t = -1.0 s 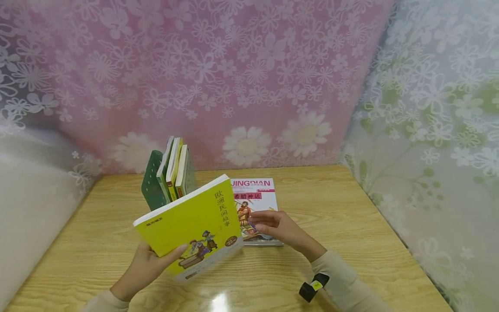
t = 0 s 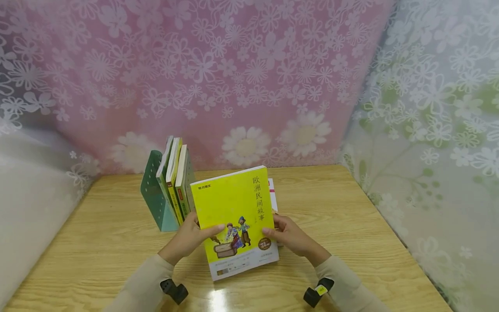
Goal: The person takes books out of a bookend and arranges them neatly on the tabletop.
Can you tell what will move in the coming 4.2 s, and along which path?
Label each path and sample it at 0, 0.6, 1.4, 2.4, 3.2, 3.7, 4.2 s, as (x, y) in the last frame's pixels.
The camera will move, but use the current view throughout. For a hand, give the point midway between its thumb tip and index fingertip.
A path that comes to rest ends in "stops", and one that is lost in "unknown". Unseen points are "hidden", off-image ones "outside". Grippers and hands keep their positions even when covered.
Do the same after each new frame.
yellow European folk tales book: (235, 222) (236, 225) (256, 202) (251, 208) stops
left hand: (230, 218) (229, 214) (197, 224) (173, 217) (171, 216) (171, 213) (171, 210)
right hand: (263, 224) (263, 224) (276, 205) (271, 208) (278, 212) stops

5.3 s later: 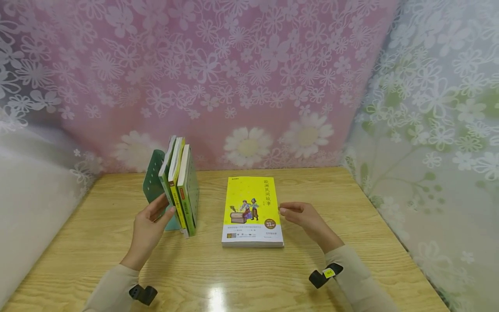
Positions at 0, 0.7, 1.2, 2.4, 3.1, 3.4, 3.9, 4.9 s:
mint green book with cat illustration: (169, 178) (168, 180) (166, 190) (160, 205) (147, 221) (145, 226) (135, 231) (198, 223)
left hand: (176, 199) (178, 199) (175, 211) (166, 218) (144, 231) (138, 235) (125, 242) (184, 228)
right hand: (285, 207) (279, 209) (275, 211) (275, 211) (274, 211) (273, 211) (272, 213) (266, 214)

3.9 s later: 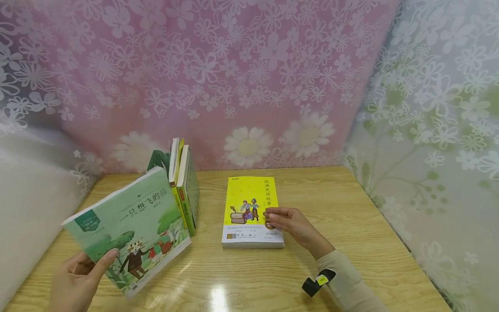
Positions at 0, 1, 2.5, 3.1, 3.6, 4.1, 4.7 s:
mint green book with cat illustration: (134, 232) (197, 225) (247, 214) (254, 205) stops
left hand: (124, 243) (183, 229) (216, 217) (192, 215) (181, 211) (176, 207) (179, 202)
right hand: (272, 213) (266, 215) (273, 214) (279, 205) (275, 208) (278, 212) (280, 210)

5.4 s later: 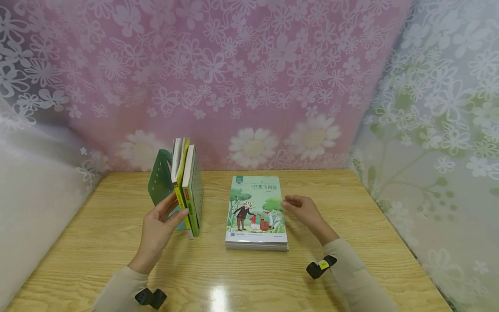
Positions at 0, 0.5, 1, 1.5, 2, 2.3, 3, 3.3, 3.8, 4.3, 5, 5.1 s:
yellow world mythology book: (180, 183) (180, 183) (179, 187) (177, 199) (179, 203) (179, 203) (164, 211) (161, 216) (157, 227) (154, 231) (174, 240) (180, 240)
left hand: (188, 200) (192, 200) (191, 204) (188, 221) (191, 216) (193, 216) (172, 223) (168, 227) (158, 237) (152, 244) (166, 251) (171, 250)

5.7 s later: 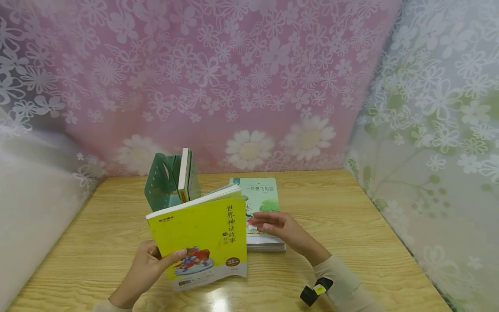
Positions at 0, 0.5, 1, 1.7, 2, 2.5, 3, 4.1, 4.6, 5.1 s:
yellow world mythology book: (203, 238) (216, 236) (224, 232) (231, 232) (238, 223) (252, 205) (260, 205) (253, 207) stops
left hand: (192, 241) (207, 233) (215, 229) (216, 224) (205, 222) (187, 217) (185, 213) (191, 207) stops
right hand: (263, 220) (255, 230) (257, 230) (260, 226) (267, 219) (279, 207) (285, 202) (278, 210) (280, 210) (289, 209)

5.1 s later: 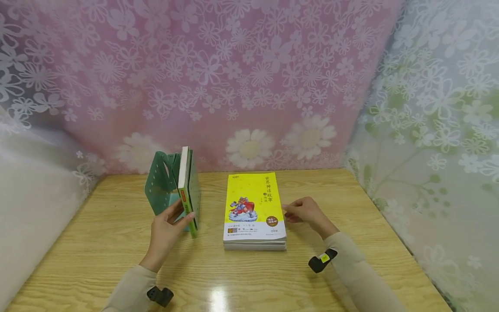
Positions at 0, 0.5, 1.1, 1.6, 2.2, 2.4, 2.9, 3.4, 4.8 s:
green Uncle Tom's Cabin book: (187, 190) (188, 190) (188, 189) (188, 190) (186, 193) (183, 196) (175, 202) (167, 212) (165, 233)
left hand: (194, 205) (197, 204) (199, 204) (201, 204) (198, 210) (195, 214) (181, 218) (169, 226) (161, 243)
right hand: (289, 208) (294, 204) (291, 200) (284, 200) (279, 202) (277, 202) (270, 204) (268, 205) (261, 210)

